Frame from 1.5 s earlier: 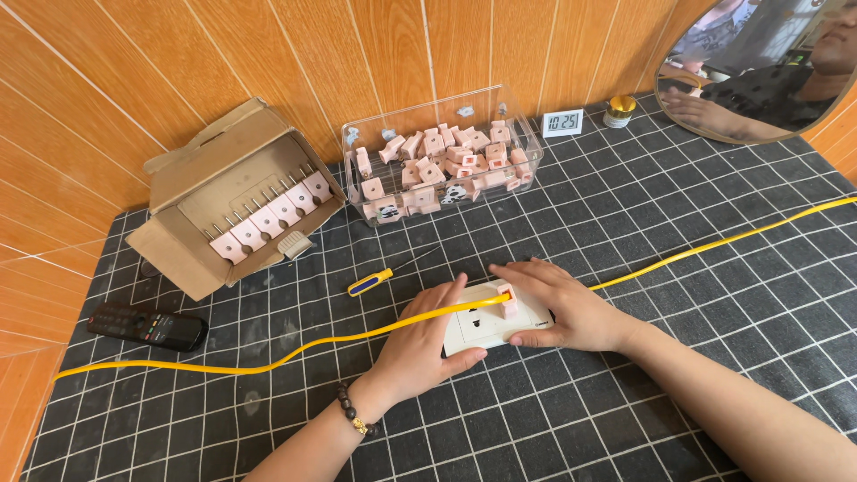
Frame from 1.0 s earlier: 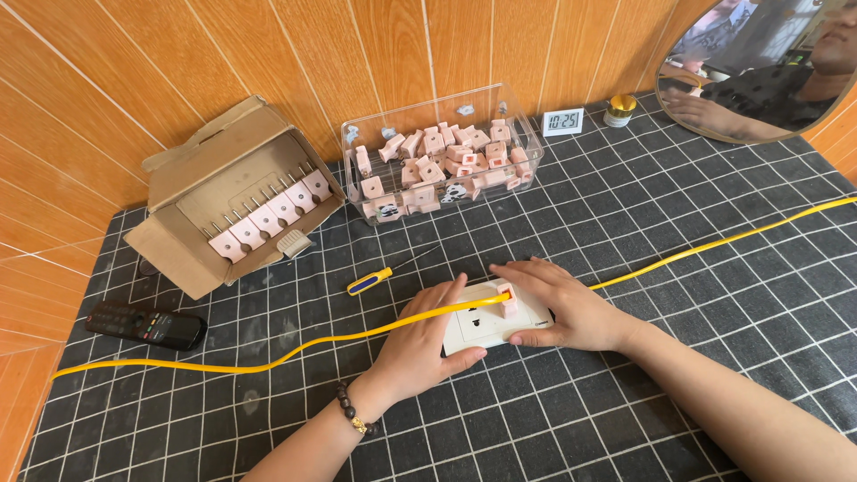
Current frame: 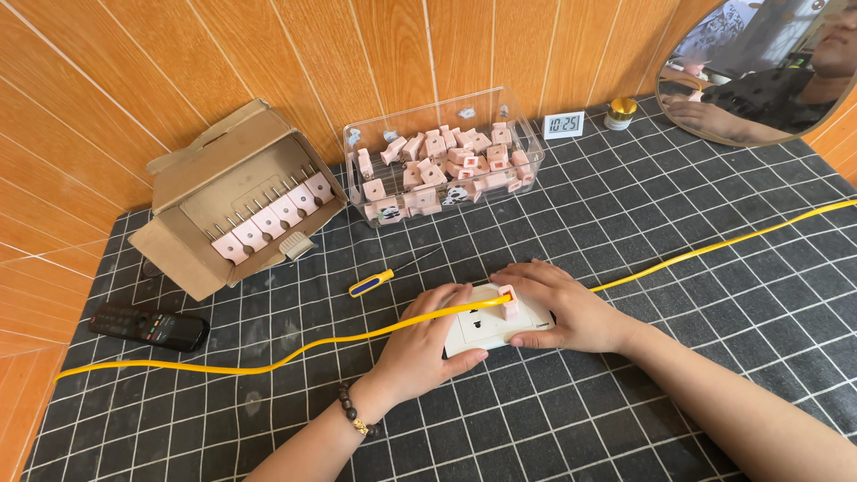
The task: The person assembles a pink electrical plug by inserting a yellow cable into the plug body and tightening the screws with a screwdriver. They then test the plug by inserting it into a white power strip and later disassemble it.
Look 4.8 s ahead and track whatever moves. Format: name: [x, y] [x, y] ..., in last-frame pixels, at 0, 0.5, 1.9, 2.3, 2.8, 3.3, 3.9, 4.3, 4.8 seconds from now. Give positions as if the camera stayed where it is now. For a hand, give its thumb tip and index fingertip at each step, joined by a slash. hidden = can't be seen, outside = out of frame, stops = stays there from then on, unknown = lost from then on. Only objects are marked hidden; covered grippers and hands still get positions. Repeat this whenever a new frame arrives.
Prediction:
right hand: [511, 344]/[493, 284] [512, 345]/[493, 285] [512, 345]/[497, 265] [512, 344]/[492, 285] [512, 344]/[492, 285] [513, 345]/[492, 285] [513, 345]/[491, 285] [513, 345]/[493, 280] [513, 345]/[498, 265]

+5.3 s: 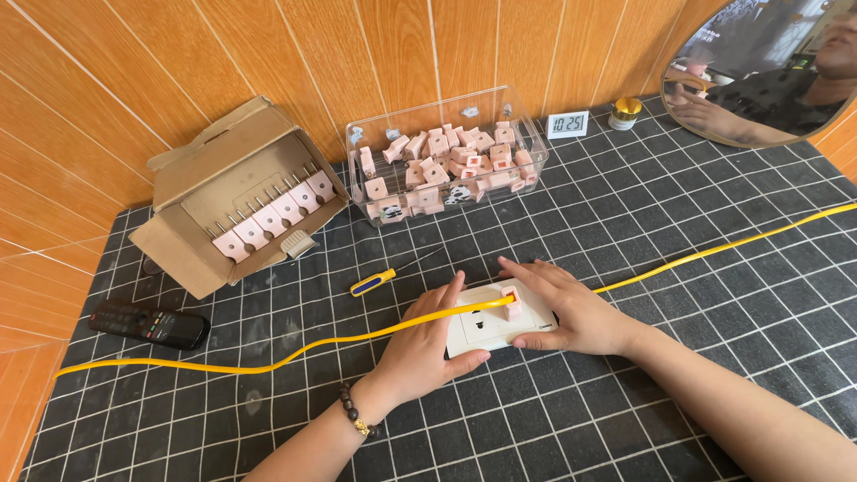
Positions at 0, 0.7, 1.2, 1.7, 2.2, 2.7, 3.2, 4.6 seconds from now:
left hand: [486, 355]/[461, 275] [486, 354]/[474, 290] [486, 354]/[474, 290] [486, 355]/[472, 283] [487, 356]/[463, 276] [487, 357]/[462, 275] [486, 357]/[461, 276] [486, 354]/[474, 290]
right hand: [515, 347]/[502, 262] [515, 345]/[494, 286] [515, 346]/[495, 280] [515, 347]/[498, 269] [515, 347]/[500, 263] [515, 346]/[504, 260] [515, 346]/[499, 268] [515, 345]/[494, 289]

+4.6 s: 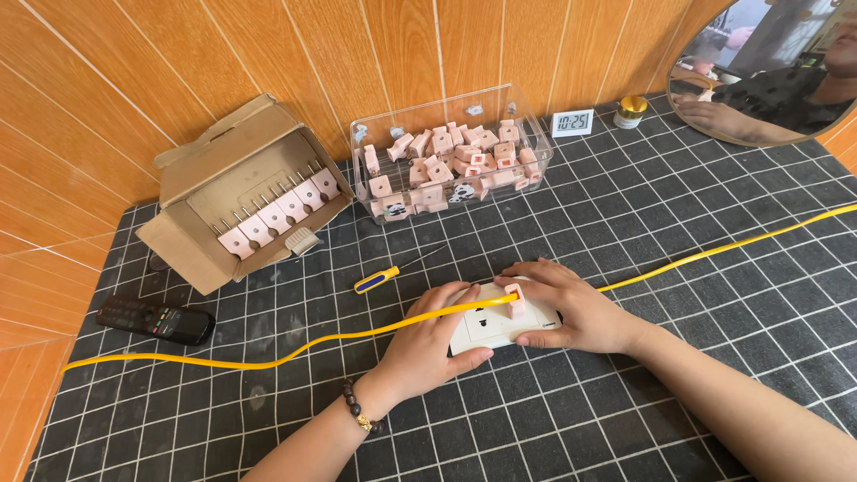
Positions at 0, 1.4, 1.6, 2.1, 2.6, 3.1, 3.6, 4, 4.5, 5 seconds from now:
left hand: [489, 352]/[478, 288] [490, 354]/[467, 273] [489, 352]/[478, 289] [488, 353]/[474, 278] [489, 353]/[468, 274] [489, 354]/[468, 275] [489, 354]/[465, 273] [488, 353]/[471, 279] [489, 354]/[465, 273] [509, 385]/[523, 339]
right hand: [519, 343]/[498, 286] [519, 345]/[505, 262] [518, 344]/[499, 284] [519, 344]/[504, 265] [518, 344]/[505, 263] [518, 344]/[505, 260] [518, 345]/[507, 258] [518, 344]/[499, 281] [518, 344]/[503, 266] [509, 357]/[501, 285]

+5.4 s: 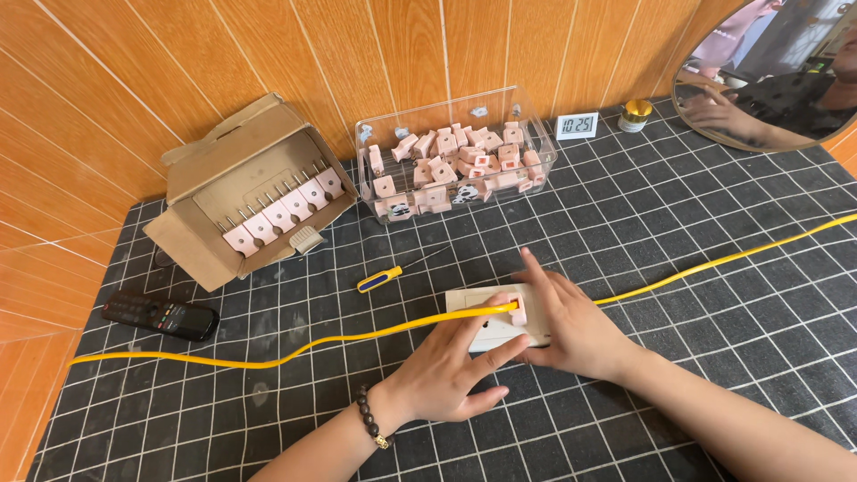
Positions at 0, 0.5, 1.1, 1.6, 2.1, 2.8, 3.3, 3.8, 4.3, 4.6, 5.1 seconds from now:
pink plug with yellow cable: [517, 309] [499, 306] [485, 285] [505, 273] [522, 260] [519, 265] [516, 267] [517, 265] [518, 267] [517, 271] [513, 275]
white power strip: [501, 319] [568, 245] [636, 221] [649, 233] stops
yellow and blue screwdriver: [388, 274] [388, 274] [388, 274] [388, 274] [396, 270] [439, 298] [443, 296] [440, 288] [443, 291] [440, 288] [434, 286]
left hand: [508, 389]/[526, 339] [496, 364]/[483, 318] [484, 339]/[480, 290] [507, 384]/[509, 313] [402, 294]/[403, 261] [452, 305]/[451, 288] [447, 303]/[461, 292] [438, 299]/[459, 283] [441, 298]/[453, 283] [435, 295]/[449, 279] [426, 280]/[436, 275]
right hand: [512, 354]/[524, 253] [559, 285]/[629, 180] [600, 248]/[653, 190] [508, 276]/[492, 294] [535, 251]/[503, 250] [537, 251]/[500, 251] [532, 257]/[496, 253] [521, 261]/[505, 246] [515, 264]/[506, 255] [511, 269]/[507, 257] [507, 279]/[505, 261]

